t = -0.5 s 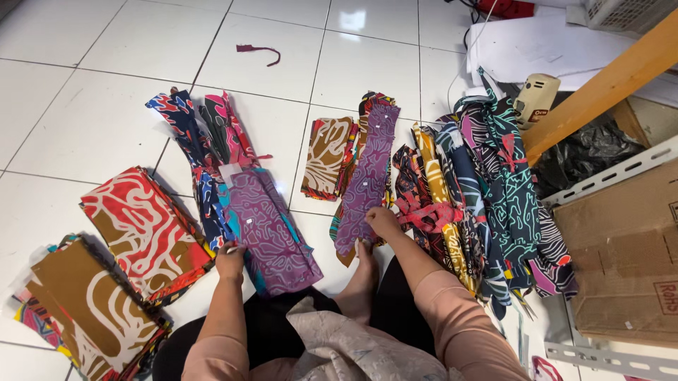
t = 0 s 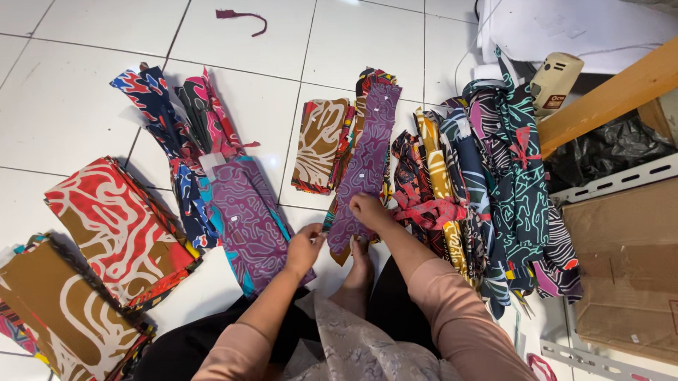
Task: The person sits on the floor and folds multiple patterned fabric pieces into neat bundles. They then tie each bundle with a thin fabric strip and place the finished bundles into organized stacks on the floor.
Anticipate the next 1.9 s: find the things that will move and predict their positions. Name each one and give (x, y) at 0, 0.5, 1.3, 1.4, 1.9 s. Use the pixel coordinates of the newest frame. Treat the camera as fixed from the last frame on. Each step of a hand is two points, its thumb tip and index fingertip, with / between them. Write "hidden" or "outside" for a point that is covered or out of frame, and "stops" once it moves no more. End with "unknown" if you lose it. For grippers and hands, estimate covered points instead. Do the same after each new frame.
left hand: (325, 235)/(320, 224) (336, 231)/(331, 230) (331, 228)/(334, 229) (322, 219)/(324, 225) (346, 204)/(344, 194)
right hand: (352, 208)/(352, 206) (367, 219)/(372, 215) (360, 216)/(362, 213) (363, 209)/(365, 206) (377, 185)/(378, 196)

